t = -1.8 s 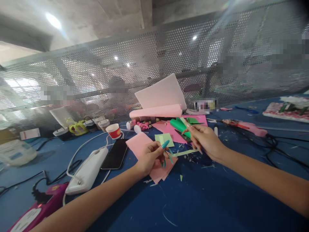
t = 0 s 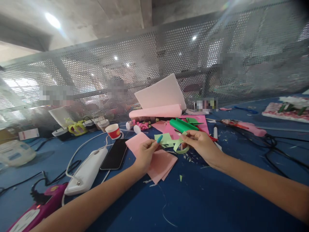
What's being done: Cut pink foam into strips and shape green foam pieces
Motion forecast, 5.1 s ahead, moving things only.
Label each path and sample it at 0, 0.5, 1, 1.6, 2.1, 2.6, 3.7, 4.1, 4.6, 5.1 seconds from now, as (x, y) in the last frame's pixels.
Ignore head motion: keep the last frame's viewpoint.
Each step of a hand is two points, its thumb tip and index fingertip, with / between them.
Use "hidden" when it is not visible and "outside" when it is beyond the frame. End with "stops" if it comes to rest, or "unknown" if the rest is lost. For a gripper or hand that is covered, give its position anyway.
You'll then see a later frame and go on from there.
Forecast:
light green foam strip: (176, 146) (174, 153) (174, 154) (174, 154) (173, 155) (171, 155) (168, 156) (173, 157) (170, 159) (172, 161)
left hand: (160, 140)/(160, 146) (173, 158)/(173, 149) (176, 160)/(170, 157) (173, 156)/(165, 161) (176, 163)/(170, 161) (174, 159)/(170, 156) (171, 157)/(164, 159) (178, 165)/(170, 154) (179, 171)/(169, 149) (175, 165)/(173, 156)
right hand: (178, 136)/(181, 141) (172, 148)/(175, 152) (173, 145)/(178, 152) (174, 144)/(178, 150) (173, 146)/(177, 149) (172, 148)/(176, 142) (171, 155)/(172, 153) (173, 153)/(174, 153) (170, 152)/(172, 153) (170, 155)/(173, 151)

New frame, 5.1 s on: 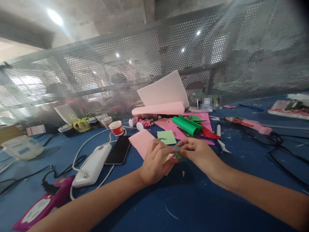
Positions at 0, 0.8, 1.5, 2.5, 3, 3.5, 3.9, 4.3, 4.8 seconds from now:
light green foam strip: (175, 156) (179, 161) (185, 170) (182, 157) (177, 155) (176, 154) (175, 156) (177, 152) (178, 153)
left hand: (178, 160)/(176, 151) (179, 168)/(177, 159) (184, 177)/(181, 169) (180, 166)/(176, 157) (169, 145)/(163, 138) (170, 146)/(165, 138) (172, 145)/(170, 139) (181, 156)/(179, 146) (174, 147)/(174, 146)
right hand: (173, 151)/(177, 147) (173, 147)/(171, 145) (172, 159)/(171, 160) (177, 141)/(177, 138) (174, 144)/(177, 149) (177, 153)/(178, 152) (172, 159)/(176, 159) (172, 157)/(180, 153) (173, 154)/(177, 151)

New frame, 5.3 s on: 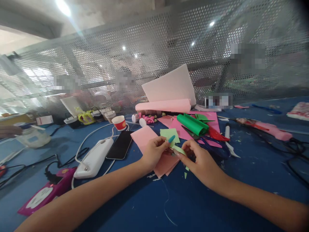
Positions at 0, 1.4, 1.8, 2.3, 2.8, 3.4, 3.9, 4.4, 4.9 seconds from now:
light green foam strip: (178, 150) (176, 148) (177, 149) (177, 148) (179, 147) (179, 146) (179, 167) (179, 171) (179, 160)
left hand: (173, 140)/(171, 144) (171, 139)/(172, 135) (173, 141)/(172, 134) (173, 142)/(169, 141) (174, 144)/(171, 139) (170, 139)/(169, 135) (178, 148)/(179, 141) (182, 154)/(179, 142) (183, 162)/(178, 144)
right hand: (177, 152)/(183, 154) (181, 150)/(187, 161) (181, 149)/(190, 161) (183, 148)/(191, 159) (185, 146)/(191, 157) (183, 148)/(190, 159) (185, 136)/(191, 148) (177, 148)/(182, 155) (179, 145)/(185, 155)

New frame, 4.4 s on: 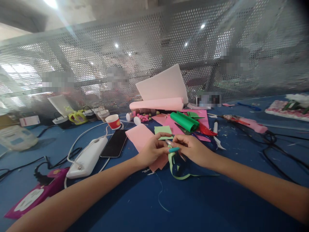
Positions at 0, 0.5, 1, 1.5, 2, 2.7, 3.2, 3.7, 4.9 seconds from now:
light green foam strip: (171, 164) (171, 154) (163, 168) (163, 167) (165, 168) (162, 173) (160, 173) stops
left hand: (174, 148)/(172, 138) (175, 155)/(171, 140) (175, 164)/(172, 154) (178, 160)/(175, 158) (172, 152)/(172, 151) (175, 151)/(172, 150) (174, 149)/(172, 149) (175, 149)/(173, 155) (175, 146)/(174, 149)

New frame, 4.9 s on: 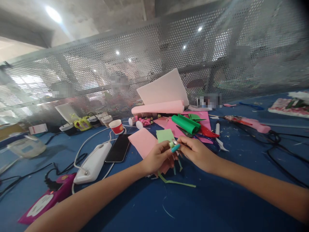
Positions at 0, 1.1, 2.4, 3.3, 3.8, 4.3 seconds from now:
light green foam strip: (163, 178) (154, 182) (156, 183) (154, 182) (157, 186) (156, 186)
left hand: (177, 149)/(176, 152) (177, 147)/(176, 152) (179, 151)/(177, 162) (175, 146)/(172, 149) (182, 155)/(175, 159) (178, 150)/(177, 160)
right hand: (175, 145)/(178, 152) (176, 146)/(180, 154) (177, 149)/(179, 155) (177, 142)/(181, 154) (174, 146)/(182, 157) (177, 148)/(184, 156)

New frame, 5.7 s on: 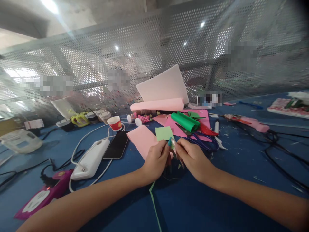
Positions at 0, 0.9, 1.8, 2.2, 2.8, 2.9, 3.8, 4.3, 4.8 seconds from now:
light green foam strip: (152, 188) (153, 185) (160, 184) (158, 184) (156, 186) (156, 186) (153, 184) stops
left hand: (171, 143)/(170, 154) (172, 145)/(170, 152) (173, 145)/(172, 154) (173, 143)/(172, 154) (179, 148)/(173, 155) (178, 147)/(173, 155) (179, 148)/(173, 156) (174, 145)/(174, 158) (175, 144)/(173, 157)

